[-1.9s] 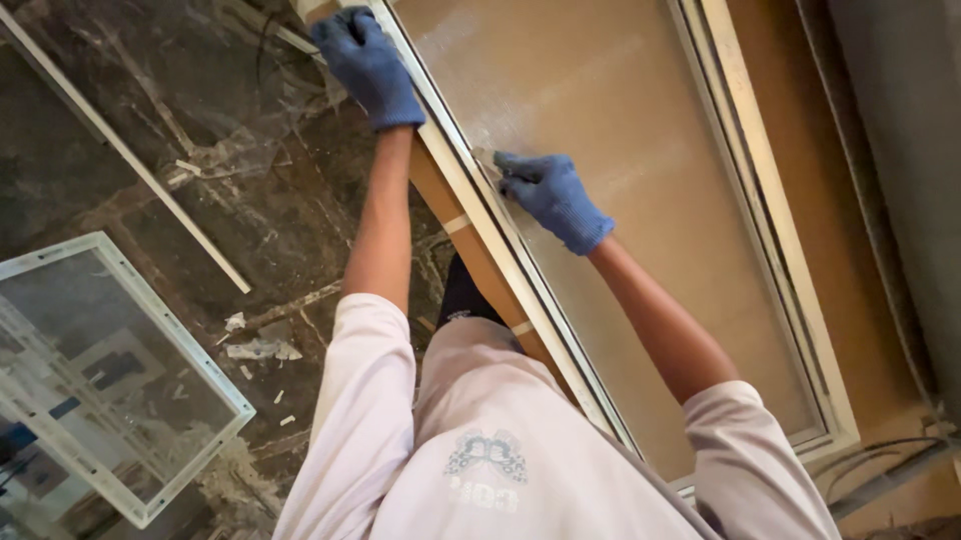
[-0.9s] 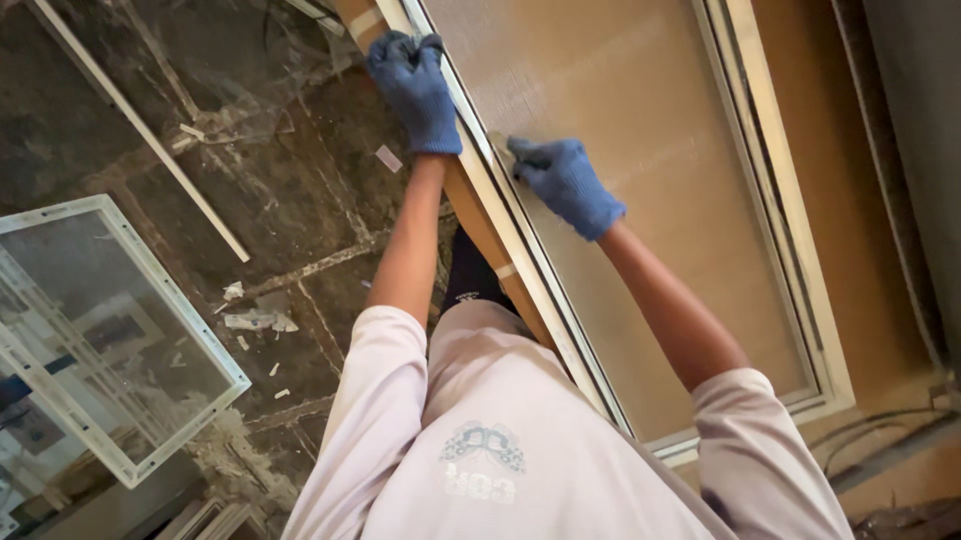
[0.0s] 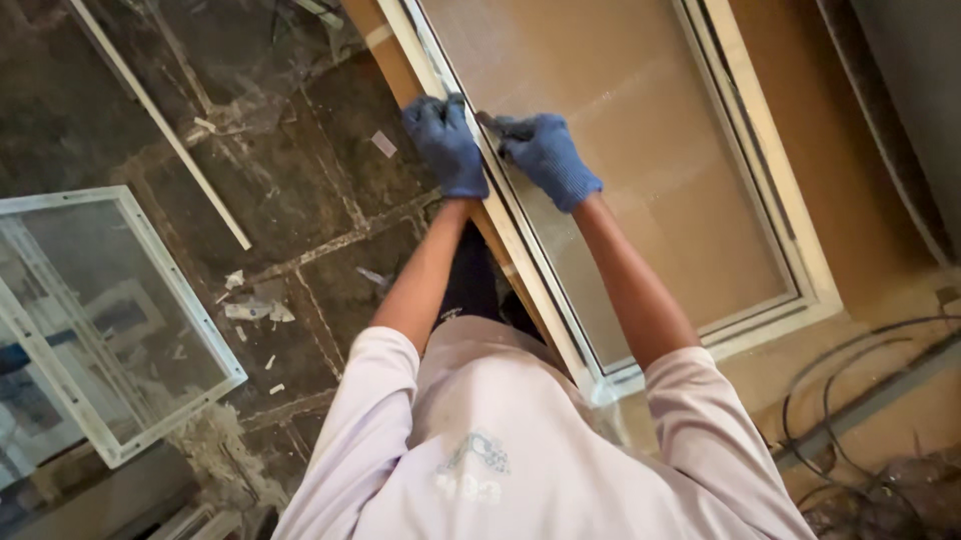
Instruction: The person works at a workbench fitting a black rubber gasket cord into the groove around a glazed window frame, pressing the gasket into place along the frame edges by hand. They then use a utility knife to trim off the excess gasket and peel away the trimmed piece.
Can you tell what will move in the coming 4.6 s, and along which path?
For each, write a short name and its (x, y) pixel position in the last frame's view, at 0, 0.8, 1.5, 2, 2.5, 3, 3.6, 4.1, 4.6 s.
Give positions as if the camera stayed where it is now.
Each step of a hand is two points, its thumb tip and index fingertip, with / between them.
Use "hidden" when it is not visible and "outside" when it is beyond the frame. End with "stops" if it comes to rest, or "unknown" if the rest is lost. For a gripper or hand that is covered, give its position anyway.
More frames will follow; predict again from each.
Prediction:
utility knife blade: (493, 125) (564, 268) (578, 309) (598, 363) (681, 390) (525, 341) (528, 304) (488, 258) (475, 240)
left hand: (452, 81)/(443, 99) (473, 118)/(464, 134) (514, 204)/(504, 200) (508, 211)/(503, 208) (529, 188)/(511, 203) (527, 164)/(507, 184) (471, 80)/(480, 95) (485, 79)/(472, 102) (456, 53)/(448, 86)
right hand: (491, 132)/(485, 107) (574, 288)/(570, 265) (595, 331)/(585, 306) (609, 390)/(599, 372) (681, 424)/(684, 390) (537, 361)/(535, 331) (539, 327)/(541, 301) (499, 275)/(503, 244) (485, 279)/(484, 233)

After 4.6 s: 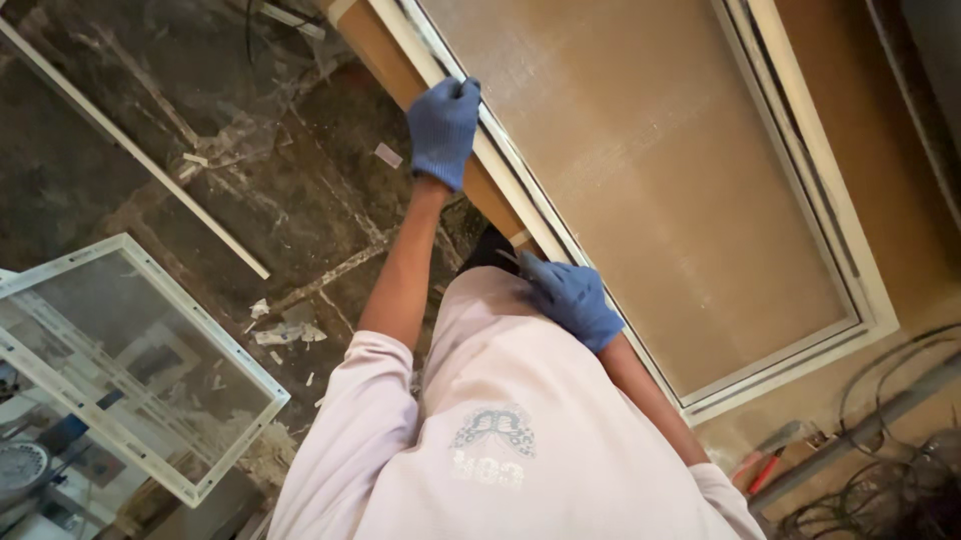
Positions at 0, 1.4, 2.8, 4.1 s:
utility knife blade: (514, 260) (523, 86) outside outside
left hand: (471, 76)/(463, 107) outside outside outside
right hand: (528, 295)/(523, 254) (539, 107)/(537, 71) (418, 6)/outside outside

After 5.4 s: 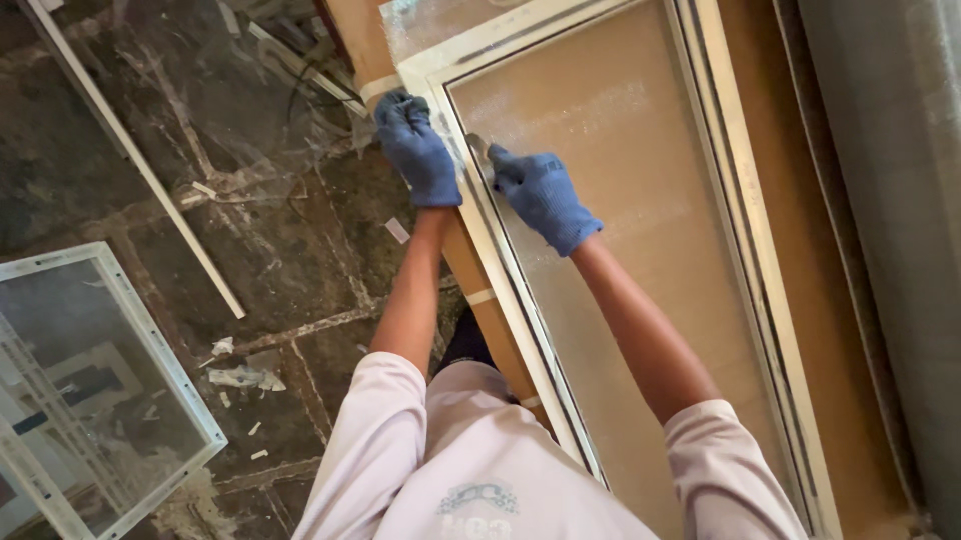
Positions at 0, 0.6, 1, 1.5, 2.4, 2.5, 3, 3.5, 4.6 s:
utility knife blade: (480, 152) (512, 284) hidden hidden (514, 229) (504, 233) (486, 216) (492, 221) (530, 254)
translucent mesh strip: (444, 143) (434, 169) (439, 182) (423, 197) (409, 176) (409, 176) (436, 168) (441, 173) (442, 219)
left hand: (412, 83)/(406, 82) (394, 142)/(406, 138) (407, 164)/(417, 165) (370, 184)/(381, 182) (260, 244)/(267, 233) (311, 241)/(325, 235) (461, 200)/(453, 218) (459, 197)/(455, 212) (451, 238)/(452, 235)
right hand: (491, 172)/(481, 150) (505, 299)/(499, 280) (477, 331)/(458, 306) (474, 336)/(459, 311) (528, 251)/(530, 224) (516, 253)/(519, 226) (500, 246)/(501, 215) (505, 255)/(505, 246) (546, 295)/(549, 269)

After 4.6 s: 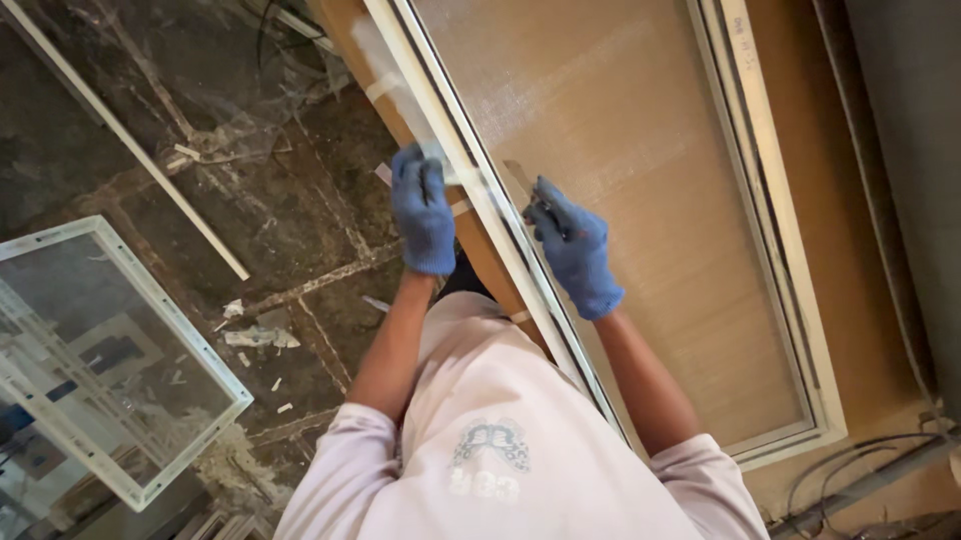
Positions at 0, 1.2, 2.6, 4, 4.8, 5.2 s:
utility knife blade: (521, 179) (514, 184) (501, 195) (514, 217) (542, 242) (556, 238)
translucent mesh strip: (425, 147) (452, 152) (365, 178) (391, 152) (401, 121) (432, 153)
left hand: (436, 167)/(437, 165) (423, 138)/(431, 140) (373, 201)/(328, 193) (460, 179)/(463, 182) (504, 146)/(487, 166) (512, 198)/(508, 211)
right hand: (541, 220)/(542, 193) (532, 213)/(524, 193) (519, 222)/(519, 193) (521, 243)/(515, 221) (543, 255)/(542, 227) (560, 254)/(563, 227)

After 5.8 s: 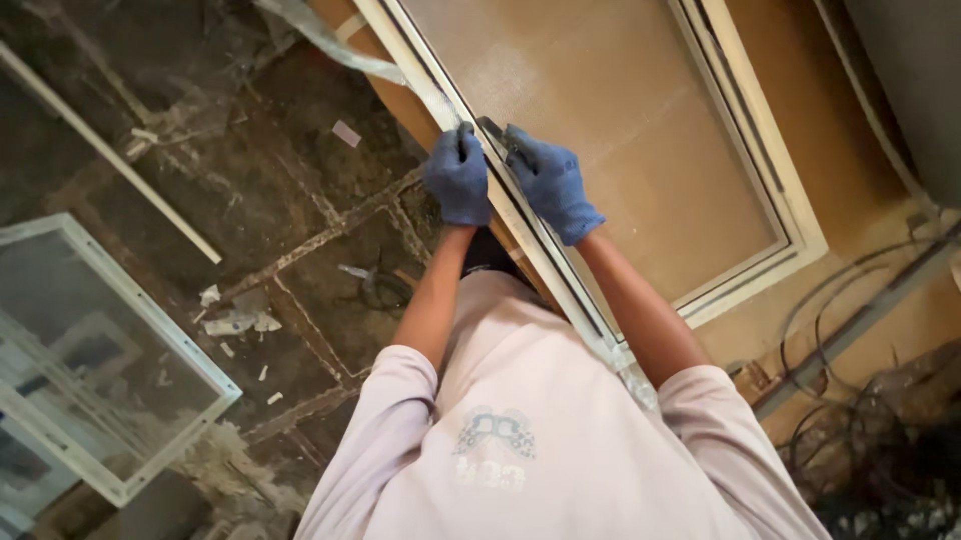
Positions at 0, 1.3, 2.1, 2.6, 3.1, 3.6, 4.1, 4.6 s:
utility knife blade: (495, 133) (549, 220) (557, 244) (576, 279) (590, 323) (605, 320) (620, 297) (722, 291)
translucent mesh strip: (393, 73) (471, 136) (547, 252) (549, 263) (551, 274) (484, 236) (537, 268) (541, 270)
left hand: (467, 126)/(467, 131) (432, 85)/(433, 94) (498, 153)/(485, 169) unknown
right hand: (504, 149)/(503, 118) (560, 242)/(548, 222) (572, 277)/(565, 268) (592, 310)/(584, 288) (621, 343)/(601, 323) (628, 347)/(625, 321) (631, 313)/(629, 292) (720, 317)/(725, 291)

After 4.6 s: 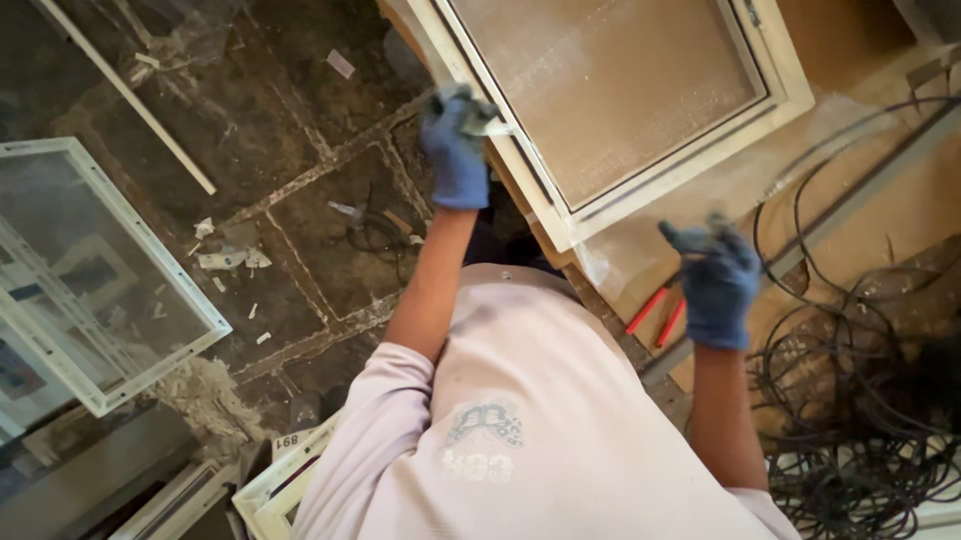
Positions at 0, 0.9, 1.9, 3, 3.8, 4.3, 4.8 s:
utility knife blade: (715, 222) (549, 74) outside (576, 207) (557, 89) (519, 66) (503, 74)
translucent mesh strip: (488, 127) (415, 82) (415, 82) (381, 83) (467, 138) stops
left hand: (464, 102)/(458, 94) outside outside (382, 55)/(385, 47) (451, 68)/(439, 52) (496, 68)/(487, 63) (452, 87)/(442, 88)
right hand: (711, 251)/(718, 222) (562, 93)/(554, 72) outside (588, 231)/(589, 200) (568, 103)/(572, 72) (525, 74)/(525, 44) (510, 80)/(510, 50)

